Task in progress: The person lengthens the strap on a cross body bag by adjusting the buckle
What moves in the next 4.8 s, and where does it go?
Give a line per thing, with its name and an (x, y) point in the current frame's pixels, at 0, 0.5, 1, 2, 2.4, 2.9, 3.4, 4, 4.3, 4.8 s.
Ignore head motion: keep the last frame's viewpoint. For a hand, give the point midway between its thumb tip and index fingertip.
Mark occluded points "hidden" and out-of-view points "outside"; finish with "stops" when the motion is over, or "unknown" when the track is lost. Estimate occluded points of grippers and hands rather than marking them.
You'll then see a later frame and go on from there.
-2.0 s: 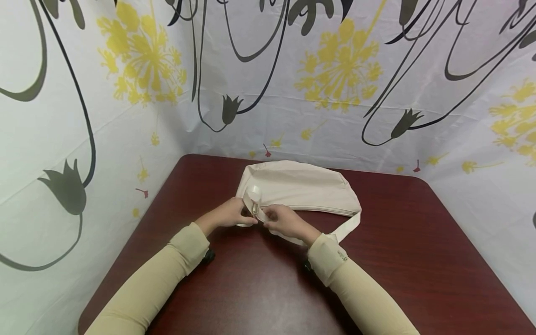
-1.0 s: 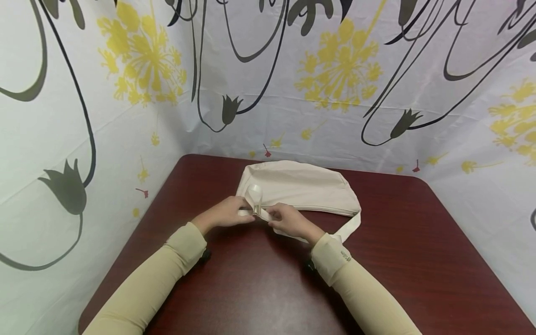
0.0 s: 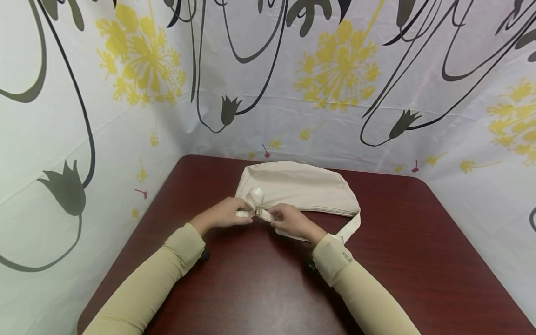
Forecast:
right hand: (274, 219) (275, 220) (276, 221) (281, 219) (282, 219) (285, 219) (288, 220) (291, 222) (293, 223) (298, 226)

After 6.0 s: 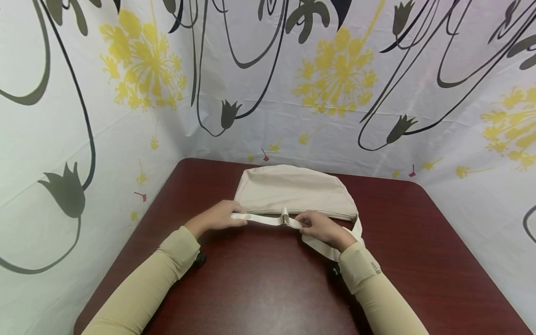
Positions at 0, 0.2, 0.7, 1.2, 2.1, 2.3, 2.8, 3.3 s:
left hand: (252, 221) (251, 221) (251, 221) (249, 222) (245, 222) (243, 221) (239, 229) (232, 230)
right hand: (302, 228) (302, 228) (305, 227) (309, 230) (318, 232) (321, 236) (323, 252) (344, 251)

